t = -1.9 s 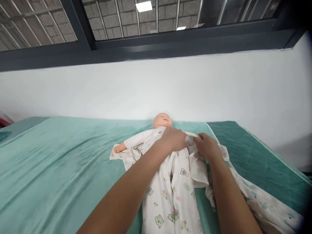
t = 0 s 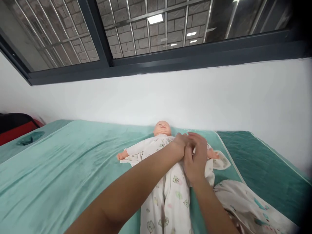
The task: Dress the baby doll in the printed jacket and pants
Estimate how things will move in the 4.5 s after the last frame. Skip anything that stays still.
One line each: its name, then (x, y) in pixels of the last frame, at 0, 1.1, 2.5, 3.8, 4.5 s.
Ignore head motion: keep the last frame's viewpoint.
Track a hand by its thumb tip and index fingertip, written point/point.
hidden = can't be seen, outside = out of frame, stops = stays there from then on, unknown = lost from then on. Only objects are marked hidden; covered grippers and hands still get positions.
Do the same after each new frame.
baby doll with white cloth body: (161, 144) (167, 147) stops
white pants with green animal print: (166, 198) (161, 211) (165, 221) (171, 232) outside
left hand: (188, 151)/(190, 147) (162, 151)/(159, 158) (144, 163)/(146, 170) outside outside
right hand: (191, 144)/(190, 136) (180, 154)/(176, 158) (172, 181)/(177, 180) (180, 221)/(178, 213) outside

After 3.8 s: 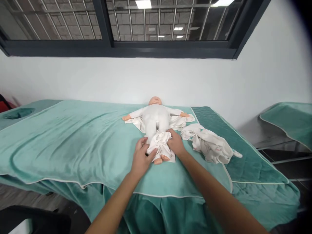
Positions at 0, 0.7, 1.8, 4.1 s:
baby doll with white cloth body: (156, 118) (156, 118) (156, 118) (118, 113)
white pants with green animal print: (161, 146) (162, 150) outside (137, 139)
left hand: (155, 148)/(151, 150) (160, 161)/(152, 154) unknown
right hand: (166, 138)/(165, 135) (166, 161)/(170, 155) unknown

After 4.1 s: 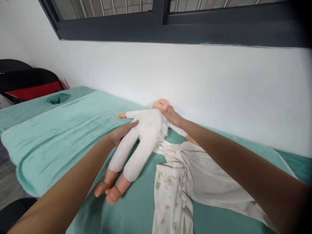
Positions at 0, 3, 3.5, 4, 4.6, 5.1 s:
white jacket with faint print: (210, 175) hidden outside stops
white jacket with teal print: outside outside outside outside (223, 211) (250, 210)

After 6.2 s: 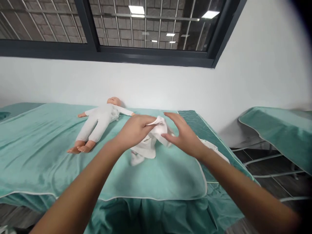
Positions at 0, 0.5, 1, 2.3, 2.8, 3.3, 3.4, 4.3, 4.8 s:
white jacket with teal print: (149, 140) (163, 153) (154, 135) (154, 135) (152, 131) (151, 133) (152, 133) (157, 131) (157, 133)
left hand: (158, 124)/(153, 133) (141, 113)/(147, 110) (124, 118)/(126, 119) (147, 122)/(144, 117) (145, 122)/(142, 117) (145, 123)/(142, 121) (145, 123)/(142, 122) (144, 133)/(142, 129) (144, 133)/(142, 129)
right hand: (166, 133)/(164, 116) (171, 122)/(174, 122) (186, 122)/(182, 125) (156, 126)/(160, 118) (156, 124)/(158, 116) (155, 125)/(157, 119) (155, 125)/(158, 120) (162, 149)/(161, 147) (180, 125)/(180, 127)

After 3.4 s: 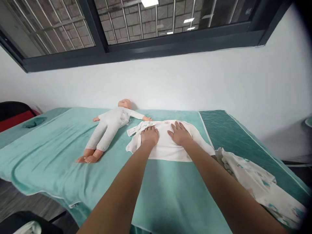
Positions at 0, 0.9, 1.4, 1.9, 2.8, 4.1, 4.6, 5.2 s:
baby doll with white cloth body: (114, 120) (114, 120) (114, 120) (114, 120) (114, 120) (120, 122) (163, 133) (170, 134)
white jacket with teal print: (165, 141) (170, 140) (171, 141) (170, 141) (172, 142) (147, 145) stops
left hand: (156, 129)/(154, 126) (155, 143)/(153, 136) (154, 142)/(153, 137) (154, 142)/(154, 137) (155, 143)/(154, 133) (105, 123)/(111, 129) (150, 138)/(155, 135) (153, 133)/(158, 141)
right hand: (169, 131)/(172, 124) (177, 169)/(175, 165) (203, 134)/(202, 135) (205, 138)/(205, 138) (207, 138)/(204, 136) (122, 106)/(129, 104) (169, 108)/(177, 106) (170, 113)/(174, 109)

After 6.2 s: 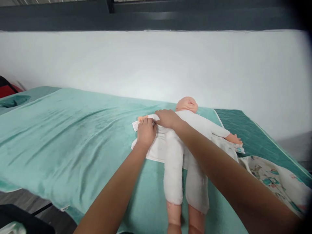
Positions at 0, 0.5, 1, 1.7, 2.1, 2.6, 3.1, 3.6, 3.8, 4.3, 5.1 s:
baby doll with white cloth body: (185, 135) (187, 135) (188, 137) (188, 137) (188, 137) (188, 131) (184, 127) (186, 127) (187, 127) (185, 125) (185, 132)
white jacket with teal print: (157, 143) (158, 143) (156, 143) (158, 144) (158, 140) (159, 138) (157, 138) (157, 138) (157, 137) (159, 134) (168, 123)
left hand: (155, 125)/(154, 123) (150, 121)/(151, 122) (143, 119)/(143, 120) (153, 121)/(152, 122) (153, 120)/(152, 120) (150, 118)/(151, 121) (161, 105)/(161, 110) (163, 105)/(163, 110) (164, 104)/(164, 109) (169, 99)/(169, 104) (174, 135)/(177, 122)
right hand: (156, 121)/(156, 117) (155, 118)/(157, 114) (155, 120)/(162, 120) (157, 121)/(162, 120) (174, 113)/(173, 112) (213, 125)/(209, 123) (209, 122)/(205, 115) (214, 122)/(209, 116) (214, 123)/(210, 116) (212, 124)/(208, 116) (205, 130)/(204, 119)

